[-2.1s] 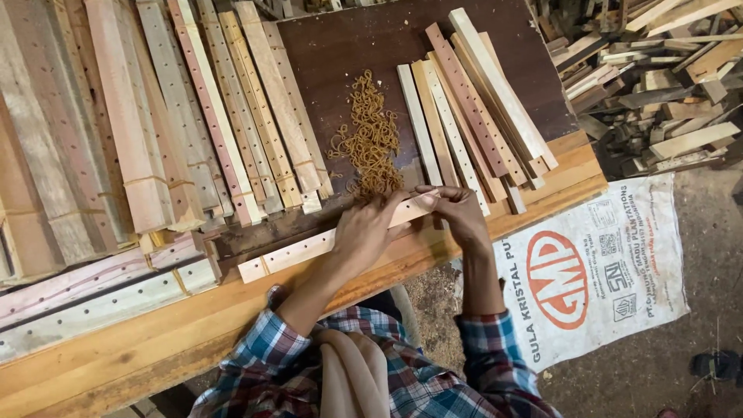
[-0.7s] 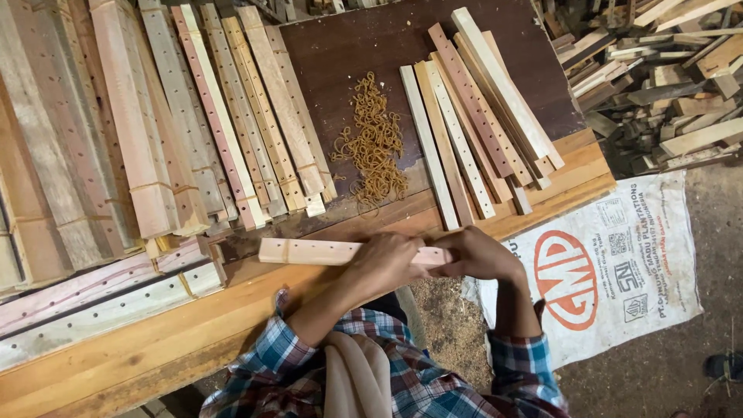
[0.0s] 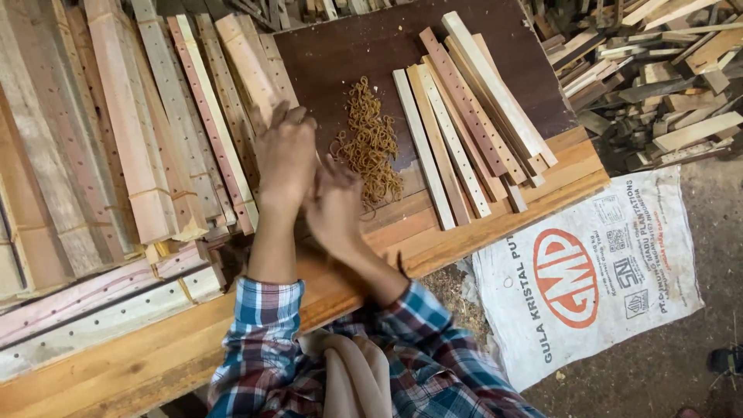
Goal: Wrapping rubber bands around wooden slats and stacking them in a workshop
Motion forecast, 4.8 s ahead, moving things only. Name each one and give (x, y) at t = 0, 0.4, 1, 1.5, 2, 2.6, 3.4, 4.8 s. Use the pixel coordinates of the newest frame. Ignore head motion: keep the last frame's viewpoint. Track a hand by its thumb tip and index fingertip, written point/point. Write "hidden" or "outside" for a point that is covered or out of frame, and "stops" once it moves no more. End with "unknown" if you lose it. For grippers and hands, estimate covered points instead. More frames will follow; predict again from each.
peach drilled wooden slat bundle: (272, 104) (250, 102) (250, 109) stops
cream and tan wooden slat bundle: (432, 146) (432, 146) (431, 130) (425, 125) (433, 155) (382, 195) (354, 213) (328, 209)
left hand: (303, 147)/(314, 139) (313, 140)/(299, 126) (443, 181)/(424, 156) (439, 172)/(419, 156) (436, 174)/(432, 161) (386, 212)/(390, 207) (411, 214)/(405, 195) (390, 192)/(383, 167)
right hand: (301, 207)/(309, 171) (299, 201)/(298, 158) (446, 195)/(454, 179) (428, 200)/(437, 174) (405, 231)/(421, 198) (482, 157)/(465, 150) (446, 176)/(442, 169) (400, 181)/(405, 175)

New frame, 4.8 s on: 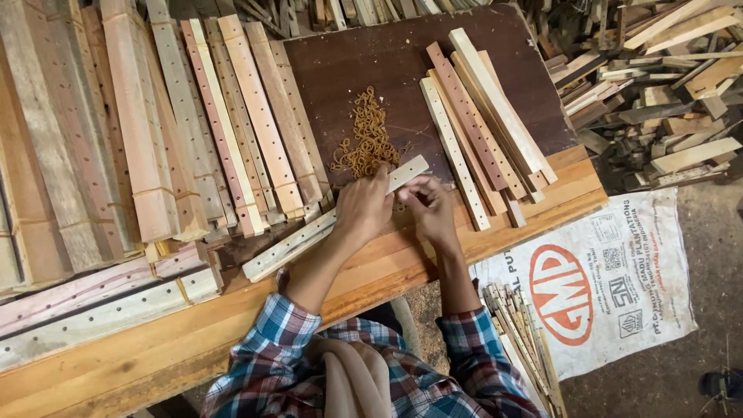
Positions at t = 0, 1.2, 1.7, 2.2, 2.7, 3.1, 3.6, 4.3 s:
cream and tan wooden slat bundle: (336, 218) (340, 228) (341, 233) (346, 233) (349, 233) (344, 231) (357, 245) (419, 219)
tan rubber band: (401, 197) (424, 189) (418, 190) (418, 198) (417, 202) (412, 227) (430, 214) hidden
left hand: (393, 203)/(388, 178) (409, 209)/(394, 191) (408, 218)/(397, 203) (418, 219)/(402, 203) (412, 221)/(404, 206) (406, 206)/(398, 188) (423, 237)/(418, 212) (467, 249)/(466, 227)
right hand: (404, 193)/(409, 186) (447, 185)/(438, 183) (428, 185)/(429, 178) (420, 196)/(416, 186) (415, 209)/(415, 196) (420, 259)/(422, 265) (464, 210)/(447, 204) (503, 234)/(499, 224)

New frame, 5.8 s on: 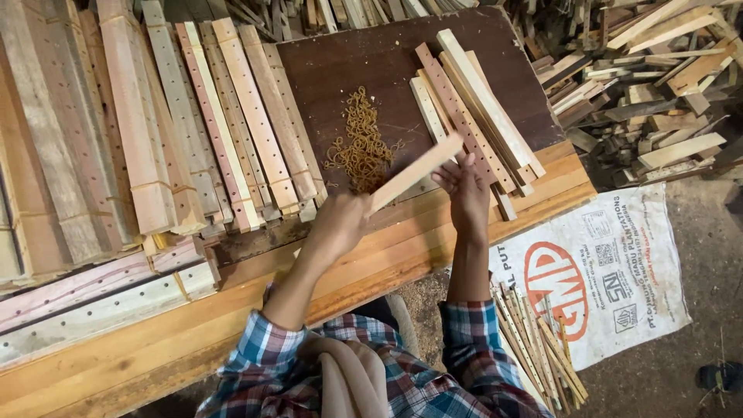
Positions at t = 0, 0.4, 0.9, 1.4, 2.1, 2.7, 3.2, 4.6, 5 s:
cream and tan wooden slat bundle: (378, 197) (349, 221) (327, 227) (328, 228) (328, 226) (325, 226) (323, 222) (365, 234) (354, 172)
tan rubber band: hidden (291, 248) (267, 263) (265, 267) (264, 268) (264, 264) (262, 262) (304, 216) hidden
tan rubber band: hidden hidden hidden hidden hidden (411, 152) (404, 209) hidden hidden
left hand: (369, 229)/(365, 229) (376, 223)/(375, 207) (377, 212)/(370, 191) (375, 211)/(369, 192) (379, 208)/(368, 190) (383, 205)/(367, 190) (380, 199)/(373, 175) (449, 267)/(440, 244) (428, 221)/(427, 208)
right hand: (468, 155)/(448, 154) (440, 178)/(431, 172) (391, 138)/(389, 130) (404, 152)/(397, 145) (359, 148)/(359, 143) (422, 155)/(424, 148) (409, 228)/(405, 234) (448, 259)/(439, 261) (415, 237)/(412, 217)

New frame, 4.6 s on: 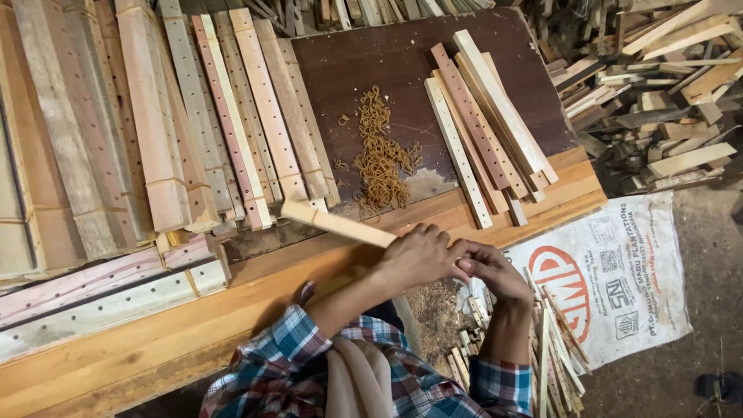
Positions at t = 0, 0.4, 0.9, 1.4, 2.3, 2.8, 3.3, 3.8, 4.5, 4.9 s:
cream and tan wooden slat bundle: (376, 238) (368, 176) (246, 108) (252, 112) stops
pink and cream drilled slat bundle: (468, 131) (468, 131) (468, 131) (468, 131) (459, 137) (457, 168) (436, 214) (355, 234) (351, 241) (336, 242)
left hand: (459, 274)/(451, 250) (441, 228)/(440, 215) (279, 148)/(281, 144) (444, 208)/(445, 187) (450, 177)/(448, 178) (461, 207)/(442, 194) (415, 260)/(404, 222) (400, 231)/(403, 210) (411, 234)/(405, 212) (392, 233)/(384, 213)
right hand: (459, 266)/(450, 267) (428, 243)/(424, 223) (280, 205)/(282, 171) (463, 197)/(477, 185) (472, 169)/(480, 158) (458, 222)/(461, 211) (461, 195)/(482, 181) (465, 198)/(450, 190) (446, 203)/(441, 205) (399, 171)/(397, 162)

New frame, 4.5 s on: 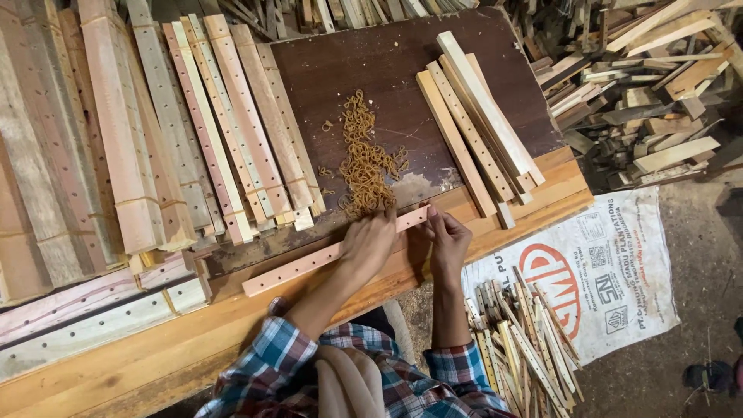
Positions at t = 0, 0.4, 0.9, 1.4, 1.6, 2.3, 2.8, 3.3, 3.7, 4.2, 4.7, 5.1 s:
pink and cream drilled slat bundle: (337, 251) (320, 252) (321, 244) (334, 235) (332, 237) (333, 240) (353, 276) (427, 248) (395, 178) (390, 203) (334, 247) (324, 243)
tan rubber band: hidden hidden (410, 176) (389, 214) (393, 223) (420, 220) hidden hidden hidden hidden (271, 274) (264, 278)
left hand: (398, 241)/(391, 218) (379, 240)/(371, 220) (376, 231)/(367, 211) (384, 220)/(378, 200) (384, 222)/(379, 203) (390, 224)/(395, 198) (420, 260)/(423, 239) (470, 266)/(457, 256) (427, 175)/(411, 170) (405, 212)/(400, 181) (388, 235)/(386, 208) (380, 230)/(372, 206)
right hand: (433, 209)/(428, 210) (384, 178)/(381, 168) (409, 180)/(412, 174) (407, 222)/(402, 233) (429, 223)/(427, 235) (438, 237)/(426, 240) (434, 234)/(430, 226) (504, 250)/(494, 247) (437, 243)/(439, 248) (449, 193)/(452, 174) (427, 185)/(425, 201) (384, 171)/(382, 163)

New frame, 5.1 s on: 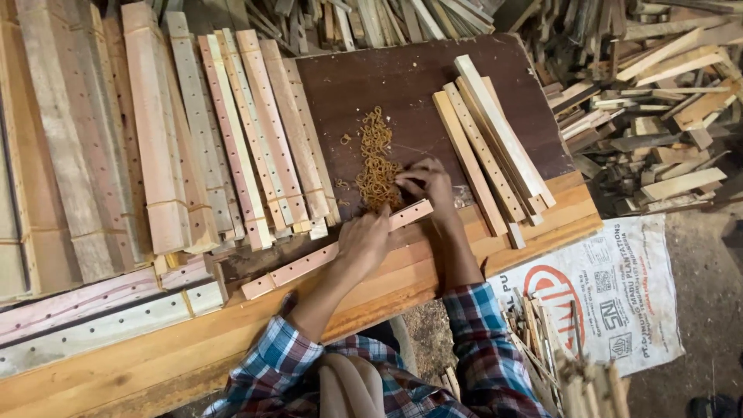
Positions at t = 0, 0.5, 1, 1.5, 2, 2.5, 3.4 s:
pink and cream drilled slat bundle: (338, 248) (340, 239) (343, 247) (348, 248) (360, 274) (401, 269) (223, 125)
tan rubber band: (274, 280) (272, 276) (276, 277) (284, 284) (300, 289) (334, 233) hidden
tan rubber band: hidden (399, 213) (424, 208) (422, 227) hidden hidden hidden
left hand: (391, 239)/(384, 214) (388, 223)/(384, 201) (407, 234)/(397, 216) (413, 234)/(414, 212) (425, 268)/(424, 245) (467, 313)/(459, 293) (247, 168)/(245, 159)
right hand: (397, 181)/(396, 173) (405, 217)/(411, 214) (440, 206)/(431, 193) (462, 237)/(449, 221) (438, 245)/(435, 242) (460, 314)/(456, 302) (249, 232)/(253, 198)

